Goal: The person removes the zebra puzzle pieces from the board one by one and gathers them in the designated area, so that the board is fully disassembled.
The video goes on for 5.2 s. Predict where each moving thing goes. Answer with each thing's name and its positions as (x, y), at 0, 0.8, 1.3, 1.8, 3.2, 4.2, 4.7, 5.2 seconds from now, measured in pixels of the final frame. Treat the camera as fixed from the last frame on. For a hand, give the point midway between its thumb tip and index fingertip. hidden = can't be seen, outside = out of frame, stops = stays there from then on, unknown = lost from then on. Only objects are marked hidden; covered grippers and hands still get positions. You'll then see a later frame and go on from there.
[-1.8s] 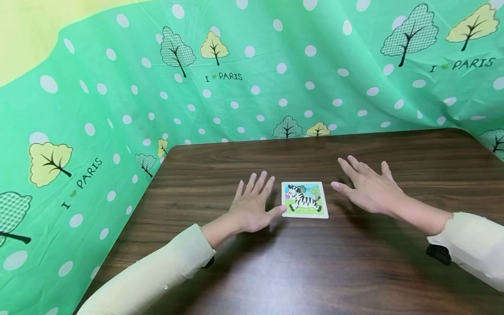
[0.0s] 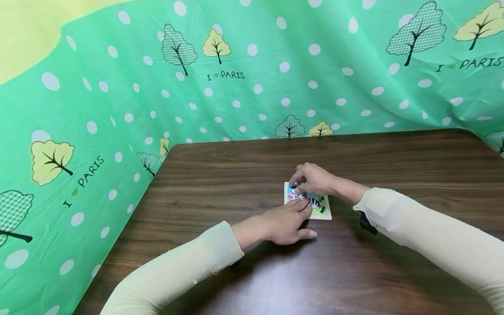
blue corner puzzle piece with zebra head: (292, 188) (292, 188) (292, 188) (292, 188) (293, 188) (294, 187) (319, 175) (347, 172)
right hand: (301, 190) (300, 191) (300, 191) (299, 191) (299, 190) (301, 189) (325, 175) (353, 172)

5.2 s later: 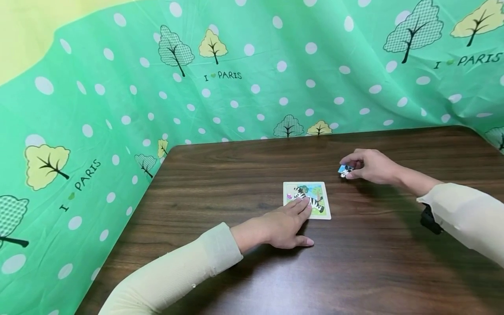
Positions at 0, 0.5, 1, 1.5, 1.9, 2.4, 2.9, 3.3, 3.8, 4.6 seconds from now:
blue corner puzzle piece with zebra head: (345, 171) (356, 175) stops
right hand: (352, 171) (363, 175) (356, 167) (319, 175) (307, 186) (306, 192) (307, 192) (307, 192) (309, 193) (308, 189)

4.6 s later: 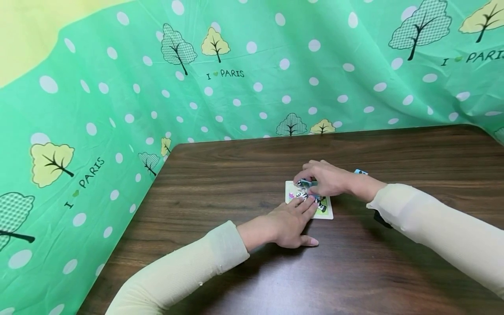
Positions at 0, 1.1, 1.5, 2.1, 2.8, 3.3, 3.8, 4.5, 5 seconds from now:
blue puzzle piece with mane and dark tree: (307, 184) (354, 171) (379, 169) (385, 174) stops
blue and green corner puzzle piece: (318, 188) (318, 188) (318, 188) (318, 188) (318, 188) (318, 188) (319, 187) (322, 186) (341, 179)
right hand: (310, 189) (360, 173) (384, 171) (384, 166) (327, 181) (322, 192) (323, 193) (327, 193) (344, 181)

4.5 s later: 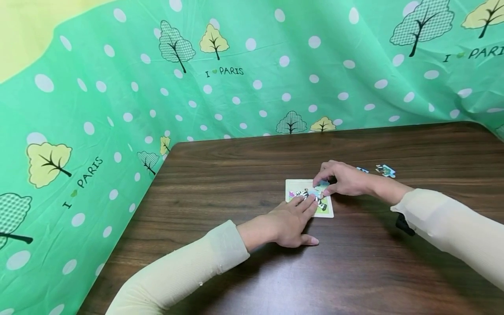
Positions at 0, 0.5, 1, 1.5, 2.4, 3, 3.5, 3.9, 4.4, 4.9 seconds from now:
blue and green corner puzzle piece: (322, 185) (341, 178) (379, 166) (409, 164) stops
right hand: (327, 191) (345, 179) (381, 168) (413, 165) (394, 159) (336, 170) (315, 178) (306, 184) (303, 192) (302, 195)

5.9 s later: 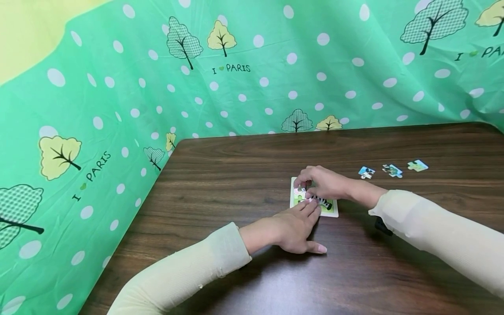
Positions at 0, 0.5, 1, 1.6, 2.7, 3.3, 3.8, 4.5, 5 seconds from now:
green puzzle piece with pink zebra muzzle: (300, 191) (301, 191) (300, 192) (299, 192) (302, 187) (346, 177) (373, 185) (373, 187) hidden
right hand: (309, 193) (309, 193) (307, 191) (307, 192) (311, 187) (353, 177) (381, 184) (381, 186) (358, 181)

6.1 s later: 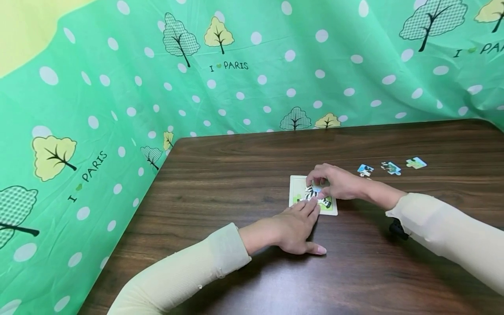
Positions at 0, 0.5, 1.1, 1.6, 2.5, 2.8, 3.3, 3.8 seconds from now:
puzzle piece with striped zebra body: (312, 192) (313, 191) (313, 190) (315, 186) (364, 177) (383, 183) (391, 186) (388, 190)
right hand: (321, 194) (322, 193) (322, 190) (322, 184) (375, 174) (395, 179) (402, 184) (381, 180)

